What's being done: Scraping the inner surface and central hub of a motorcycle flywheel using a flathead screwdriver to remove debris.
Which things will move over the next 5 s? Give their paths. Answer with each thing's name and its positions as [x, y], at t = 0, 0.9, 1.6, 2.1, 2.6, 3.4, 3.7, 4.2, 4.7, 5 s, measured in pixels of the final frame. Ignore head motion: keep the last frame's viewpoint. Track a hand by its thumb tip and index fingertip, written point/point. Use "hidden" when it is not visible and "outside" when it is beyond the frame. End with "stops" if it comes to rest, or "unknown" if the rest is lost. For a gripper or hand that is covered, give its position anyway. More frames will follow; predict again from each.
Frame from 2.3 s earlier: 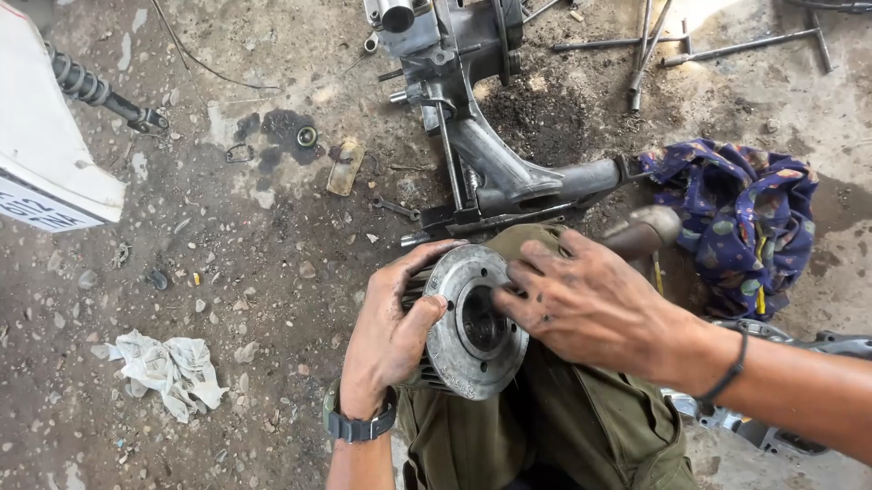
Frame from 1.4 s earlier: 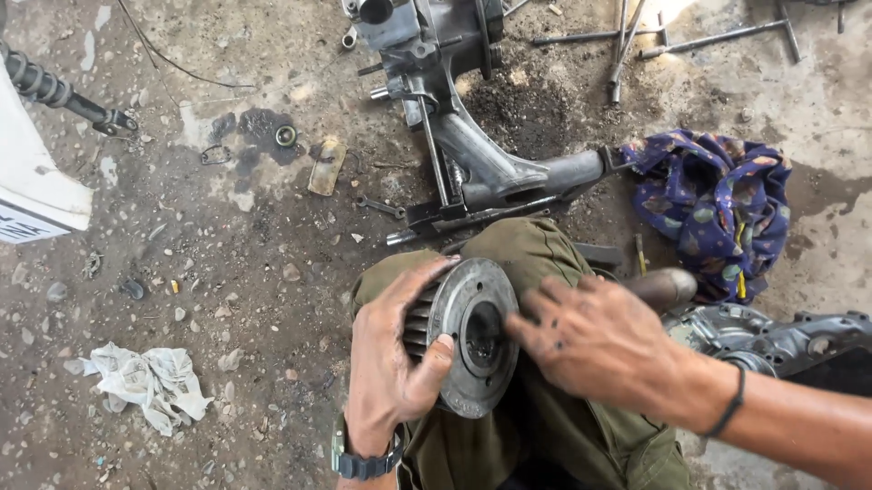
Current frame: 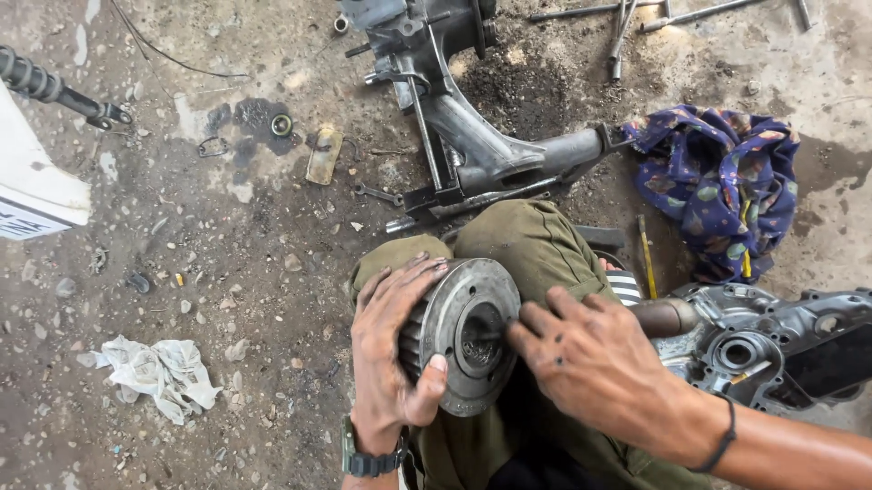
round finned metal flywheel: [465, 336] [444, 302] [441, 297] [444, 310] [446, 278] [456, 287] [458, 295] [461, 300] [467, 302] [470, 298]
wooden-handled flathead screwdriver: [640, 318] [579, 193] [521, 254] [552, 282] [530, 251] [548, 291] [552, 306] [556, 306] [562, 302] [555, 317]
left hand: [440, 363]/[442, 273] [398, 246]/[455, 224] [481, 353]/[372, 295] [433, 317]/[408, 240] [417, 239]/[433, 194] [431, 257]/[429, 215] [443, 278]/[427, 221] [445, 289]/[427, 232] [450, 297]/[428, 233] [448, 297]/[428, 233]
right hand: [528, 346]/[522, 336] [487, 265]/[480, 257] [505, 261]/[504, 238] [566, 300]/[550, 288] [525, 284]/[502, 265] [543, 308]/[501, 271] [543, 327]/[513, 293] [533, 325]/[522, 300] [529, 311]/[516, 290] [526, 340]/[502, 298]

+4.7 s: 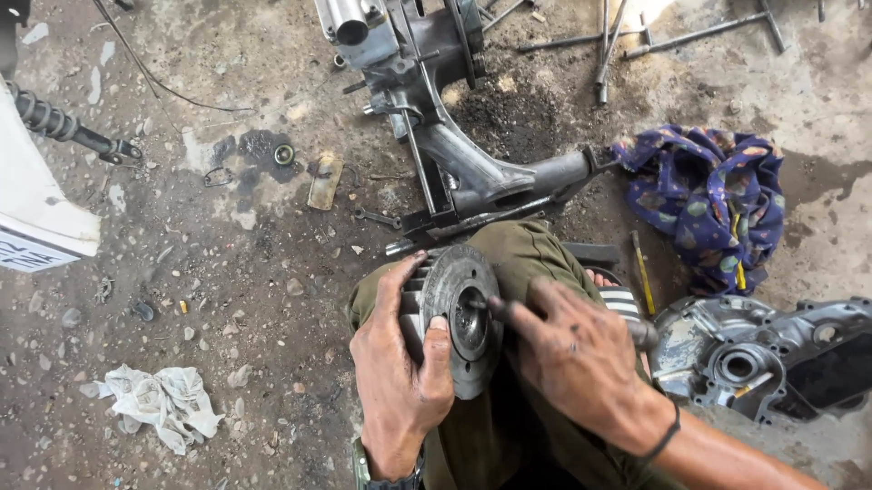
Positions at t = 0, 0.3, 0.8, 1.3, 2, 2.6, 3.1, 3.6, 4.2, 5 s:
round finned metal flywheel: [455, 321] [458, 318] [460, 324] [458, 323] [464, 322] [463, 321] [435, 316] [443, 317] [456, 320] [462, 294]
wooden-handled flathead screwdriver: [552, 318] [546, 334] [544, 347] [546, 348] [547, 353] [557, 306] [630, 301] [610, 324] [572, 287] [575, 322]
left hand: [438, 317]/[419, 258] [436, 317]/[419, 258] [442, 337]/[424, 271] [443, 335]/[423, 271] [446, 336]/[427, 271] [446, 326]/[427, 270] [411, 265]/[428, 239] [368, 321]/[346, 263] [416, 309]/[412, 258] [435, 268]/[438, 230]
right hand: [520, 328]/[507, 308] [519, 357]/[494, 317] [513, 350]/[514, 339] [508, 346]/[503, 339] [512, 351]/[495, 332] [518, 322]/[514, 306] [636, 266]/[616, 249] [601, 343]/[604, 285] [600, 303]/[525, 281] [586, 351]/[530, 308]

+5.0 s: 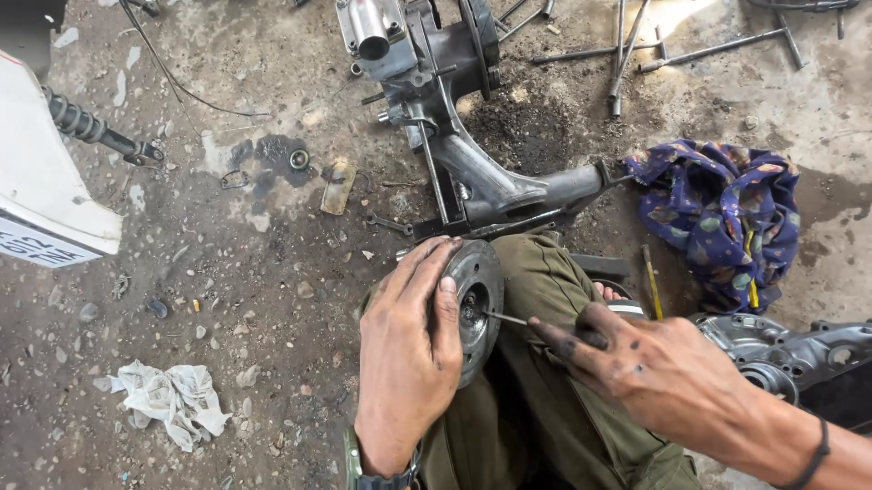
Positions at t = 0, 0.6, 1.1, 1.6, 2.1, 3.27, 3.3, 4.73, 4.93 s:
round finned metal flywheel: [473, 306] [474, 307] [474, 304] [477, 304] [479, 322] [487, 328] [488, 328] [478, 343] [463, 346]
wooden-handled flathead screwdriver: [583, 336] [587, 342] [580, 353] [584, 357] [559, 398] [531, 397] [532, 397] [572, 365] [675, 294]
left hand: [447, 280]/[451, 243] [452, 297]/[458, 250] [451, 301]/[459, 256] [455, 301]/[462, 257] [462, 347]/[448, 296] [488, 381]/[460, 327] [487, 381]/[459, 326] [477, 361]/[426, 307] [472, 360]/[392, 306]
right hand: [593, 365]/[538, 321] [579, 377]/[543, 324] [573, 388]/[539, 335] [579, 391]/[544, 337] [554, 417]/[531, 364] [545, 412]/[525, 369] [546, 409]/[526, 366] [568, 378]/[547, 336] [663, 308]/[657, 279]

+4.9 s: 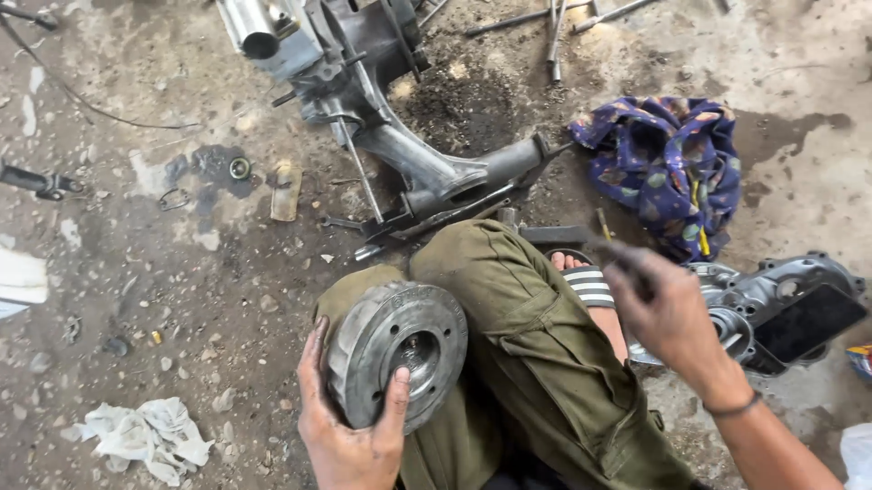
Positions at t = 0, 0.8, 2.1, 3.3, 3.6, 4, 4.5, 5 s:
round finned metal flywheel: [398, 357] [355, 401] [379, 378] [401, 357] [396, 364] [397, 354] [399, 350] [404, 350]
wooden-handled flathead screwdriver: [620, 261] [601, 264] stops
purple patterned cloth: [665, 169] [665, 169] [665, 169] [661, 238] [580, 281] [537, 291] [539, 288] [549, 286]
left hand: [405, 372]/[319, 325] [346, 452]/[306, 457] [332, 406]/[302, 357] [367, 383]/[322, 342] [365, 387]/[320, 343] [385, 402]/[334, 359] [391, 398]/[341, 350] [377, 380]/[339, 334]
right hand: [604, 281]/[595, 252] [622, 280]/[621, 258] [673, 249]/[679, 250] [771, 197]/[766, 197] [628, 356]/[613, 337] [484, 400]/[437, 361] [477, 409]/[435, 374] [471, 388]/[432, 356]

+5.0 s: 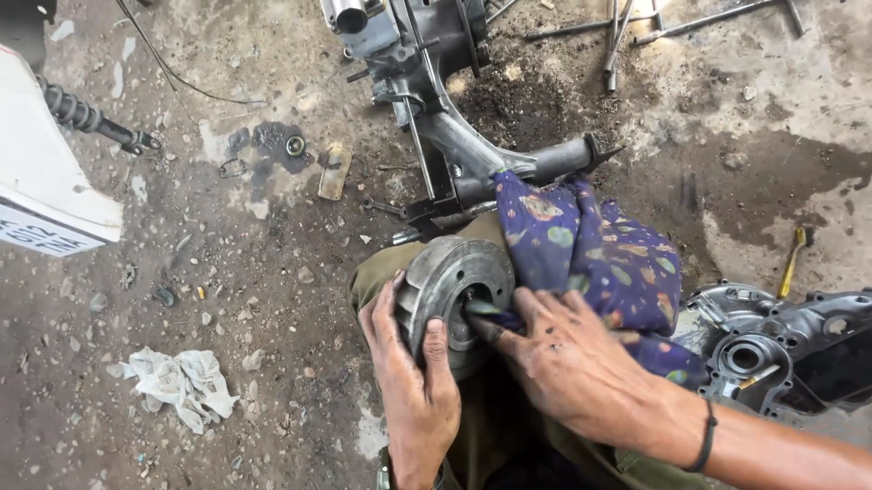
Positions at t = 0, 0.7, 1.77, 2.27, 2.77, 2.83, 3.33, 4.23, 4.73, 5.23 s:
round finned metal flywheel: [456, 302] [457, 286] [479, 278] [465, 283] [464, 272] [465, 274] [457, 283] [440, 297] stops
purple patterned cloth: [597, 265] [599, 262] [594, 256] [698, 205] [721, 151] [704, 161] stops
yellow toothbrush: [792, 263] [792, 263] [792, 263] [792, 263] [792, 263] [792, 263] [818, 224] [433, 367] [438, 327] [486, 349]
left hand: [432, 322]/[399, 281] [418, 275]/[407, 235] [448, 273]/[438, 227] [419, 279]/[412, 234] [473, 288]/[416, 226] [462, 279]/[415, 228] [453, 292]/[396, 229] [457, 367]/[371, 277] stops
right hand: [510, 352]/[475, 320] [509, 335]/[471, 296] [520, 329]/[482, 299] [775, 133]/[756, 109] [770, 141]/[762, 135] [780, 151]/[772, 146] [787, 269]/[813, 286] [547, 361]/[481, 332] [543, 340]/[497, 309] [585, 395]/[562, 362]

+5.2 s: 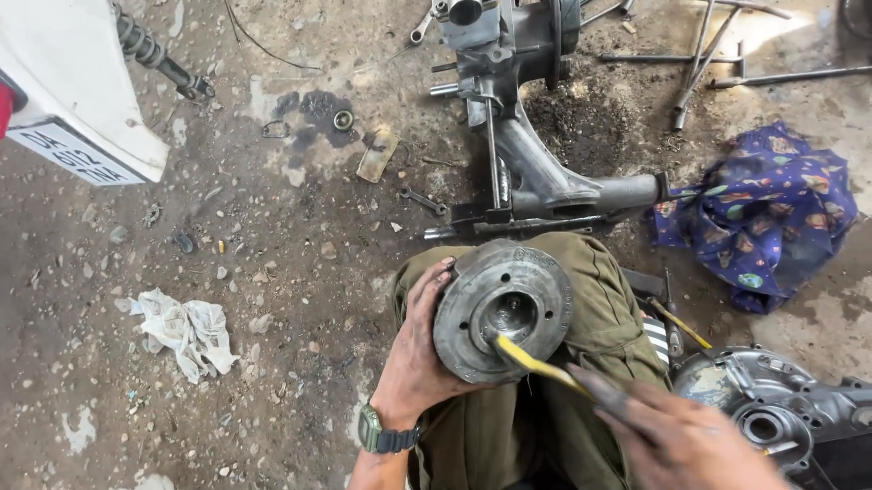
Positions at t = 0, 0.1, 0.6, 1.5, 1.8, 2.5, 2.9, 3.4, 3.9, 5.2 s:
round finned metal flywheel: [503, 312] [504, 309] [512, 320] [526, 336] [533, 331] [546, 329] [550, 328] [550, 325] [540, 325] [529, 317]
yellow toothbrush: [548, 370] [589, 342] [591, 358] [603, 376] [598, 351] [715, 358] [648, 377] [656, 350] [666, 367] [567, 431]
left hand: [508, 375]/[443, 274] [507, 375]/[445, 277] [509, 376]/[455, 298] [517, 379]/[494, 343] [538, 380]/[497, 326] [549, 391]/[515, 308] [558, 397]/[512, 301] [556, 391]/[516, 303] [548, 393]/[492, 296] [541, 389]/[463, 287]
right hand: [625, 433]/[607, 395] [649, 435]/[636, 408] [655, 445]/[619, 384] [650, 460]/[625, 414] [628, 436]/[616, 366] [687, 377]/[644, 333] [674, 414]/[673, 409] [687, 401]/[668, 380] [676, 388]/[666, 375] [579, 460]/[572, 431]

